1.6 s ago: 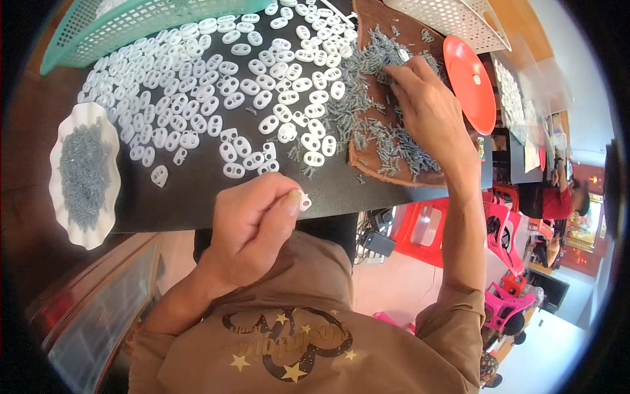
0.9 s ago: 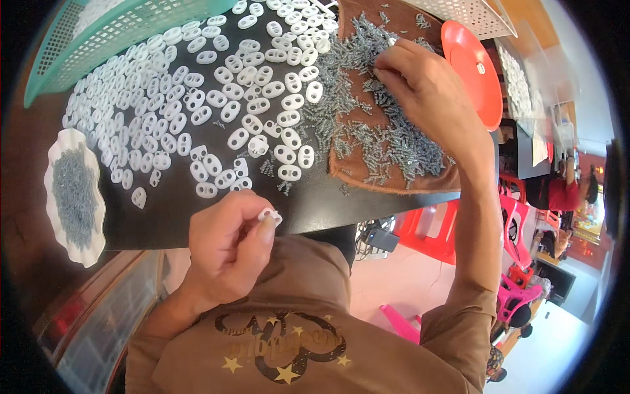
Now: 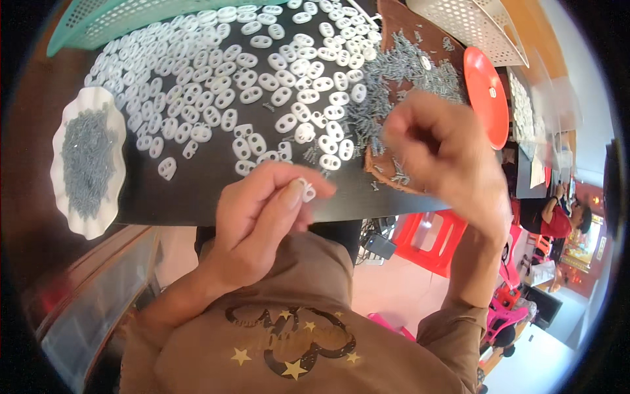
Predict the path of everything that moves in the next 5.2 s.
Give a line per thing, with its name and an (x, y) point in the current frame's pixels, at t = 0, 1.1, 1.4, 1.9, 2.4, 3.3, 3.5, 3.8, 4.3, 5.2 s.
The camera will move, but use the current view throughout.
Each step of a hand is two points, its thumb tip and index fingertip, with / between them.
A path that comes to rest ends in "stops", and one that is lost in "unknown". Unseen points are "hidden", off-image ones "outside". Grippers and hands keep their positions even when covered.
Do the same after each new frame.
small grey metal spring: hidden (319, 177) (322, 189) (320, 189) (322, 189) (326, 191) (325, 190) (323, 189) (320, 186) (309, 184)
left hand: (294, 186)/(316, 185) (301, 196)/(308, 195) (302, 203)/(311, 205) (305, 199)/(305, 203) (301, 196)/(305, 201) (305, 193)/(304, 208) (305, 194)/(300, 204) (296, 190)/(300, 196) (297, 186)/(297, 196) (285, 190)/(294, 196)
right hand: (401, 143)/(402, 140) (325, 180)/(334, 179) (324, 182)/(333, 184) (322, 185)/(330, 187) (320, 185)/(328, 191) (331, 187)/(339, 191) (324, 190)/(330, 191) (313, 191)/(315, 188) (324, 186)/(329, 189) (335, 133)/(339, 126)

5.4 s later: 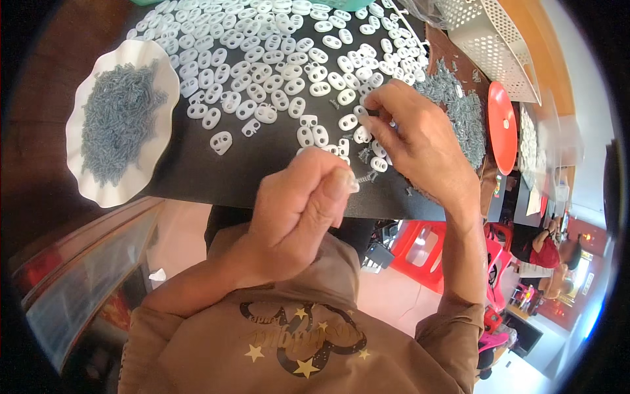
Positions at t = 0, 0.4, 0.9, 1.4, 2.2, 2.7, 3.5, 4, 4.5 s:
small white cord lock plunger: (352, 184) (336, 169) (344, 168) (347, 180) stops
small grey metal spring: (365, 178) (361, 169) (356, 158) (358, 174) (358, 172) (358, 173) (357, 172) hidden hidden
white oval cord lock housing: hidden hidden (365, 105) (369, 165) (370, 164) (369, 163) (368, 162) (365, 168) (355, 169)
left hand: (339, 180)/(345, 183) (322, 165)/(332, 173) (327, 167)/(332, 173) (336, 172)/(336, 181) stops
right hand: (374, 117)/(380, 109) (374, 110)/(377, 97) (371, 111)/(383, 106) (376, 162)/(379, 167) (374, 161)/(380, 165) (376, 161)/(379, 165) (371, 159)/(378, 164) (373, 166)/(378, 166) (358, 165)/(363, 170)

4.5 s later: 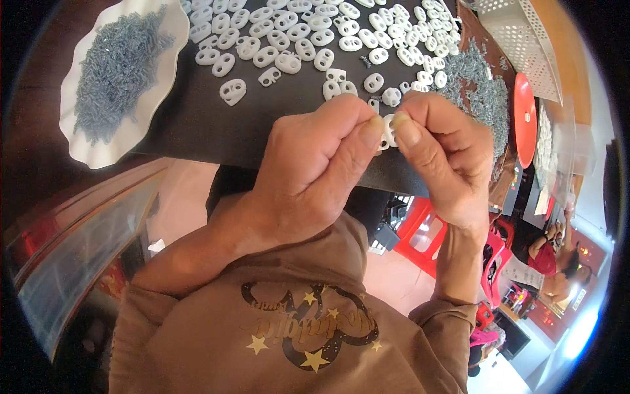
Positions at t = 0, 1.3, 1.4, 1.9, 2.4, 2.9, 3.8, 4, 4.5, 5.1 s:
white oval cord lock housing: (391, 131) (382, 148) (382, 147) (383, 144) (375, 153) (374, 145) (373, 158) (372, 161) (373, 154) (357, 162)
left hand: (374, 131)/(364, 144) (380, 126)/(365, 150) (380, 126)/(364, 149) (379, 128)/(350, 152) (377, 131)/(351, 147) (376, 132)/(352, 149) (372, 137)/(355, 149) (374, 137)/(362, 150) (375, 142)/(357, 159) (379, 150)/(357, 167)
right hand: (396, 127)/(398, 134) (363, 165)/(393, 132) (362, 164)/(392, 131) (362, 163)/(392, 138) (364, 164)/(386, 143) (367, 164)/(392, 149) (371, 162)/(392, 155) (378, 167)/(398, 155) (392, 162)/(399, 149) (399, 172)/(408, 164)

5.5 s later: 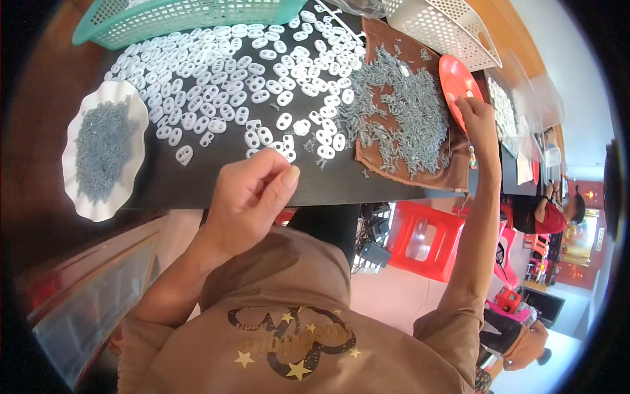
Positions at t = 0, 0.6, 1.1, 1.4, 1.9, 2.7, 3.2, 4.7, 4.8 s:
white oval cord lock housing: (381, 135) (451, 90) stops
left hand: (293, 173)/(284, 186) (295, 180)/(286, 190) (298, 186)/(289, 193) (300, 187)/(290, 192) (296, 182)/(288, 189) (268, 158)/(286, 182) (291, 174)/(300, 193) (313, 183)/(320, 191) (314, 189)/(320, 195)
right hand: (458, 98)/(457, 108) (350, 101)/(343, 89) (327, 95)/(310, 80) (312, 82)/(307, 73) (311, 77)/(316, 76) (288, 186)/(298, 170) (311, 175)/(324, 184) (335, 187)/(341, 174) (336, 189)/(339, 177)

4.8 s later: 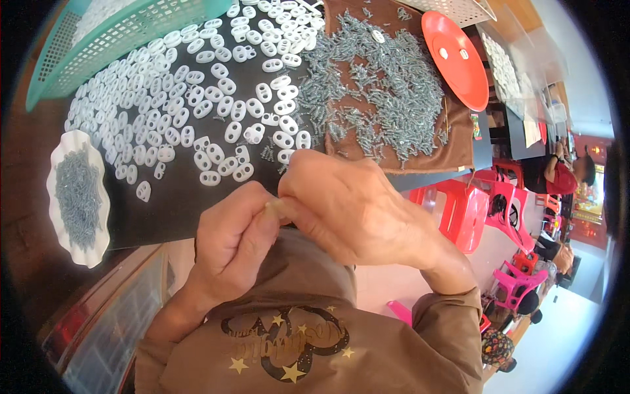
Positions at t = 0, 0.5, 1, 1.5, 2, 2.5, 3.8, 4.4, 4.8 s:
small white cord lock plunger: (270, 204) (274, 202) (279, 197) (277, 187) (268, 188) (264, 190) (254, 187) (248, 186) (243, 190)
small grey metal spring: hidden hidden hidden (357, 122) (265, 169) (274, 177) hidden (256, 177) (251, 179)
left hand: (273, 211)/(284, 214) (261, 201)/(268, 208) (266, 193)/(271, 200) (262, 186)/(273, 194) (254, 191)/(268, 196) (246, 191)/(265, 199) (242, 187)/(251, 201) (234, 185)/(248, 201) (226, 186)/(242, 199)
right hand: (297, 210)/(297, 195) (399, 106)/(404, 102) (402, 84)/(412, 87) (358, 109)/(357, 118) (269, 162)/(269, 166) (276, 168)/(284, 169) (255, 176)/(269, 180) (261, 171)/(265, 175) (373, 115)/(372, 112)

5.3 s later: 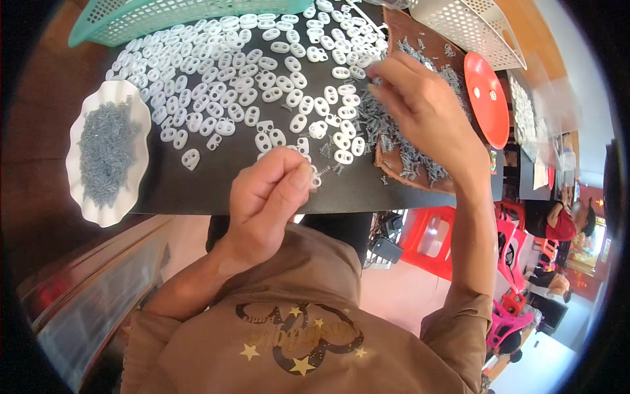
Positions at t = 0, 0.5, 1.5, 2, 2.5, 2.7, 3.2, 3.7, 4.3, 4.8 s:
small white cord lock plunger: (314, 179) (321, 183) (322, 179) (302, 173) (284, 163) (286, 156) (276, 154) (302, 180) (317, 201) (319, 200)
small grey metal spring: (324, 171) (331, 176) (332, 171) (308, 165) hidden hidden hidden (313, 173) (327, 197) (329, 195)
white oval cord lock housing: hidden hidden (319, 62) (308, 142) (313, 168) (310, 174) (303, 169) (338, 183) (342, 194) hidden
left hand: (300, 173)/(309, 181) (308, 178)/(312, 191) (309, 179)/(313, 191) (283, 170)/(303, 174) (263, 154)/(287, 164) (265, 147)/(286, 161) (252, 146)/(276, 158) (282, 169)/(298, 185) (308, 192)/(308, 210) (313, 192)/(310, 209)
right hand: (380, 89)/(380, 78) (338, 56)/(340, 51) (322, 61)/(327, 52) (311, 148)/(314, 135) (323, 172)/(319, 168) (314, 180)/(314, 181) (304, 178)/(301, 167) (333, 157)/(342, 180) (327, 181)/(349, 192) unknown

